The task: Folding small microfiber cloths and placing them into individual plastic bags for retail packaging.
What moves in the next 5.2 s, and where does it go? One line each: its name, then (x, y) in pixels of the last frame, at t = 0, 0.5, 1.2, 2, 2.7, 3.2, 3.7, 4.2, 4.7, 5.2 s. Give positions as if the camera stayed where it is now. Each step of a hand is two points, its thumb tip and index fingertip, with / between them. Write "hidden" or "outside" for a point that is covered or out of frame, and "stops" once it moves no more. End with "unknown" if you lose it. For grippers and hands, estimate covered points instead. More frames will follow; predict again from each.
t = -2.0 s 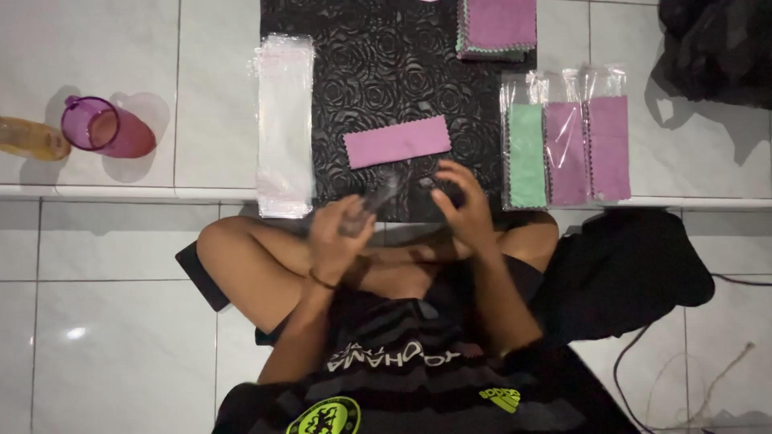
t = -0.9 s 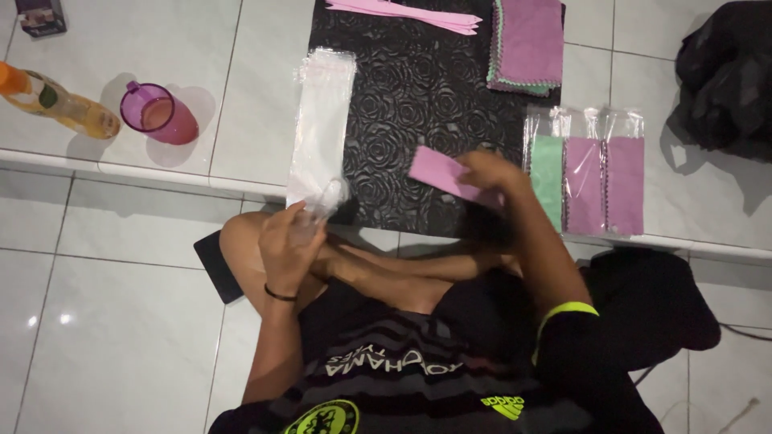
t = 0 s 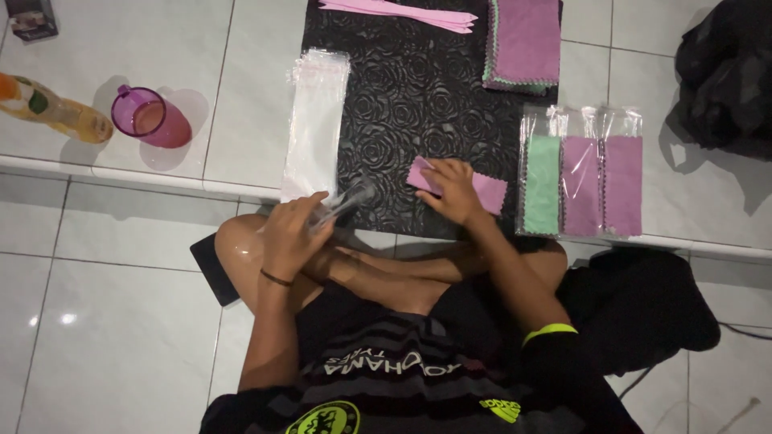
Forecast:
pink microfiber cloth: (456, 186) (460, 192) (460, 198) (465, 203) (458, 202) (447, 202) (441, 206) (437, 215) (467, 220) (461, 226)
clear plastic bag: (338, 207) (353, 204) (376, 209) (386, 209) (384, 207) (394, 205) (399, 210) (416, 216) (456, 223) (453, 229)
left hand: (330, 221)/(326, 193) (347, 222)/(350, 192) (371, 227)/(380, 197) (381, 226)/(395, 198) (382, 222)/(399, 195) (401, 220)/(403, 191) (401, 212)/(403, 194) (396, 215)/(399, 207) (423, 242)/(423, 216) (429, 248)/(429, 225)
right hand: (418, 195)/(420, 173) (429, 190)/(424, 177) (423, 204)/(418, 196) (424, 207)/(419, 203) (419, 205)/(415, 202) (429, 211)/(428, 189) (433, 204)/(433, 189) (462, 218)/(461, 209) (496, 212)/(514, 197) (491, 217)/(502, 207)

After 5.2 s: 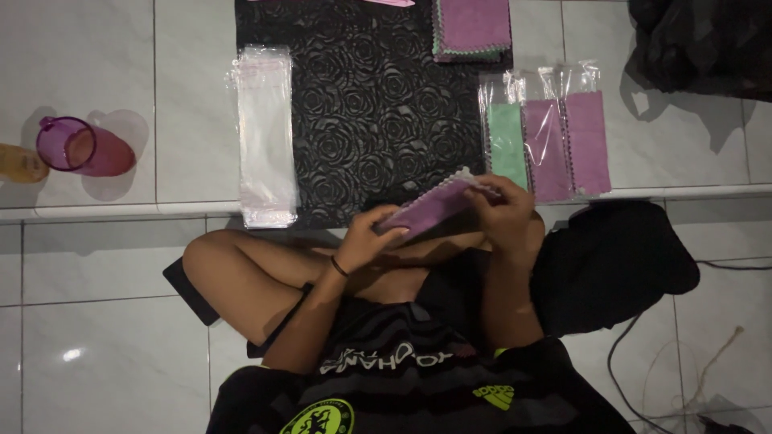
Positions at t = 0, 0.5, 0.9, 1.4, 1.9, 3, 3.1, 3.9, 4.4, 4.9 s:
pink microfiber cloth: (432, 206) (421, 215) (414, 221) (406, 225) (402, 225) (397, 235) (403, 240) (428, 202) (581, 168) (582, 133)
clear plastic bag: (426, 210) (419, 217) (413, 222) (406, 225) (402, 225) (397, 235) (403, 240) (428, 197) (585, 159) (582, 124)
left hand: (406, 233)/(402, 209) (407, 236)/(402, 211) (406, 235)/(402, 211) (404, 234)/(400, 210) (403, 234)/(399, 210) (406, 246)/(402, 212) (404, 251)/(402, 215) (434, 214)/(424, 208) (389, 157)/(382, 137) (388, 158)/(379, 148)
right hand: (462, 193)/(471, 181) (443, 207)/(448, 194) (433, 212)/(437, 206) (424, 219)/(425, 211) (417, 226)/(415, 217) (415, 245)/(417, 233) (424, 249)/(422, 238) (429, 231)/(437, 213) (570, 202)/(584, 190) (576, 159)/(595, 141)

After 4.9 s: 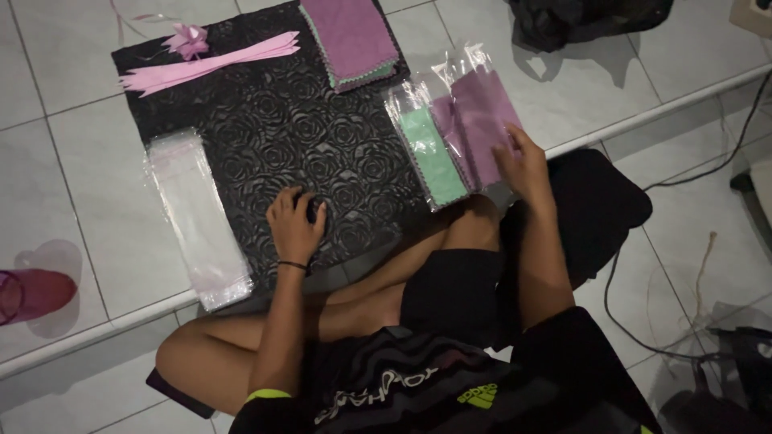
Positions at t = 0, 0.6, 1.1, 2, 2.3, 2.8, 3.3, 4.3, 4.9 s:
pink microfiber cloth: (487, 124) (436, 153) (437, 151) (434, 164) stops
clear plastic bag: (484, 116) (431, 145) (432, 143) (430, 154) stops
left hand: (324, 204)/(312, 198) (324, 203)/(313, 198) (323, 203)/(314, 197) (323, 202)/(314, 197) (322, 203)/(313, 197) (319, 198)/(312, 194) (314, 199)/(308, 197) (319, 200)/(309, 196) (317, 204)/(294, 189)
right hand: (493, 148)/(503, 125) (450, 169)/(455, 145) (427, 178)/(430, 149) (411, 172)/(424, 134) (404, 169)/(420, 128) (433, 136)/(449, 103) (461, 139)/(484, 94) (443, 125)/(441, 96) (335, 97)/(344, 64)

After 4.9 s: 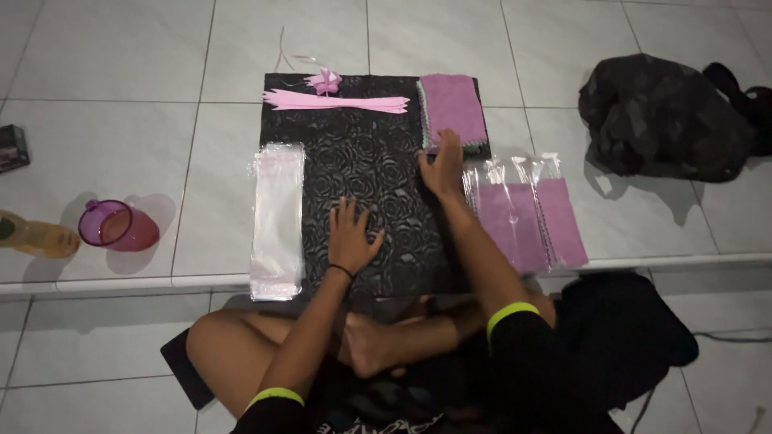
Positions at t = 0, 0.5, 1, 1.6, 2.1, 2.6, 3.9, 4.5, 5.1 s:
pink microfiber cloth with grey underside: (450, 108) (450, 108) (450, 108) (456, 105) (451, 110) (417, 157) (396, 207) stops
left hand: (382, 229)/(366, 212) (382, 228)/(365, 205) (382, 226)/(365, 206) (380, 224)/(368, 210) (375, 222)/(369, 214) (367, 214)/(363, 205) (345, 212)/(339, 196) (347, 214)/(345, 198) (350, 215)/(348, 200)
right hand: (421, 152)/(439, 129) (421, 160)/(434, 141) (417, 160)/(434, 135) (415, 157)/(440, 130) (427, 151)/(448, 117) (437, 156)/(426, 129) (457, 351)/(435, 323) (359, 366)/(311, 308) (361, 367)/(312, 315)

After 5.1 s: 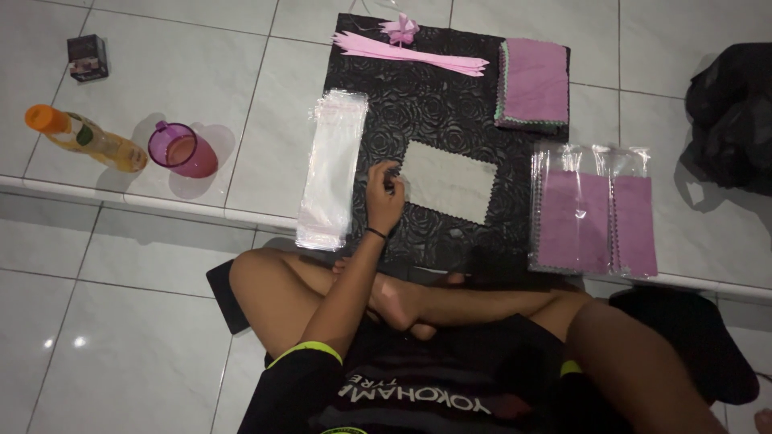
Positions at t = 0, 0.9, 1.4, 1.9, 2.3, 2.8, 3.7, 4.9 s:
pink microfiber cloth with grey underside: (448, 182) (448, 182) (442, 177) (442, 176) (441, 178) (435, 180) (434, 190) (431, 190)
left hand: (395, 179)/(396, 164) (398, 181)/(403, 171) (412, 186)/(409, 178) (425, 206)/(418, 181) (407, 190)/(412, 179) (409, 184)/(405, 183) (405, 188)/(394, 166) (399, 189)/(394, 168)
right hand: (382, 333)/(343, 273) (387, 272)/(392, 255) (431, 218)/(439, 200) (440, 201)/(444, 200) (432, 212)/(445, 199) (461, 206)/(460, 193) (463, 204)/(465, 189) (461, 202)/(466, 184)

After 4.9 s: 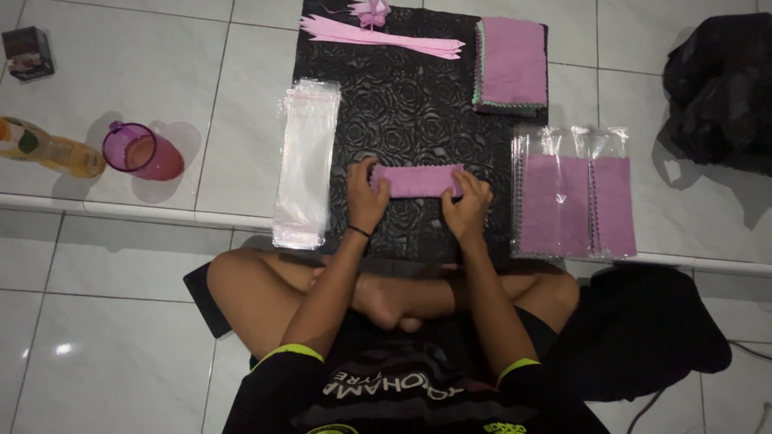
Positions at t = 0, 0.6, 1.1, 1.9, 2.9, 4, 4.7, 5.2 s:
clear plastic bag: hidden hidden hidden hidden (307, 163) (387, 218) (429, 259) (431, 270)
left hand: (383, 181)/(376, 160) (375, 178)/(377, 161) (378, 174)/(374, 151) (376, 181)/(383, 171) (307, 161)/(304, 160) (390, 216)/(389, 213) (416, 293)/(413, 290) (415, 277)/(406, 254)
right hand: (447, 191)/(452, 173) (441, 186)/(453, 166) (370, 200)/(384, 173) (418, 192)/(437, 169) (414, 192)/(437, 167) (438, 207)/(450, 189) (440, 257)/(438, 248) (442, 257)/(435, 257)

